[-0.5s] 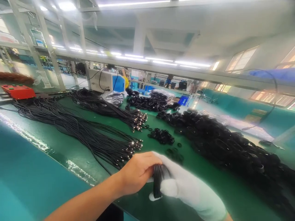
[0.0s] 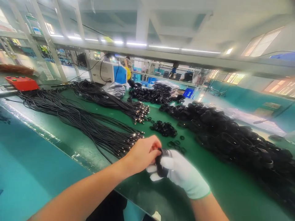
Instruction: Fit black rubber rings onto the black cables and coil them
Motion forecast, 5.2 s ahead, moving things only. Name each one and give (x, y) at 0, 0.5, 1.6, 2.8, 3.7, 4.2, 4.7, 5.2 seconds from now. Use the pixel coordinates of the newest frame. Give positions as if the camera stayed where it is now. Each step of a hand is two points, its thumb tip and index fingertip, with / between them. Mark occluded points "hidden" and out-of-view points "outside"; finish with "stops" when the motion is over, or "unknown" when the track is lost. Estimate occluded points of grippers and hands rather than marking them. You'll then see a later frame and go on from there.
coiled black cable: (162, 163) (161, 164) (156, 166) (161, 161) (161, 163) (195, 148) (180, 148) (179, 160)
black rubber ring: hidden hidden hidden hidden hidden hidden (168, 149) (165, 161)
left hand: (158, 152)/(160, 150) (155, 155)/(158, 152) (151, 156)/(154, 156) (154, 160)/(157, 159) (155, 154)/(156, 153) (168, 144)/(170, 144) (169, 145)/(167, 150) (161, 154)/(158, 156)
right hand: (161, 161)/(152, 157) (157, 160)/(151, 161) (150, 168)/(146, 165) (157, 159)/(153, 158) (154, 163)/(152, 161) (194, 143)/(188, 140) (172, 145)/(173, 141) (182, 168)/(169, 157)

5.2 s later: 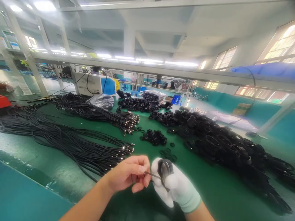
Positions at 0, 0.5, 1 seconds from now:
coiled black cable: (165, 173) (163, 167) (153, 172)
black rubber ring: (153, 175) (149, 163) (154, 186)
left hand: (147, 168)/(145, 170) (144, 174)/(150, 164) (150, 190)/(152, 171)
right hand: (168, 181)/(156, 170) (158, 167)/(152, 159) (146, 184)/(148, 155)

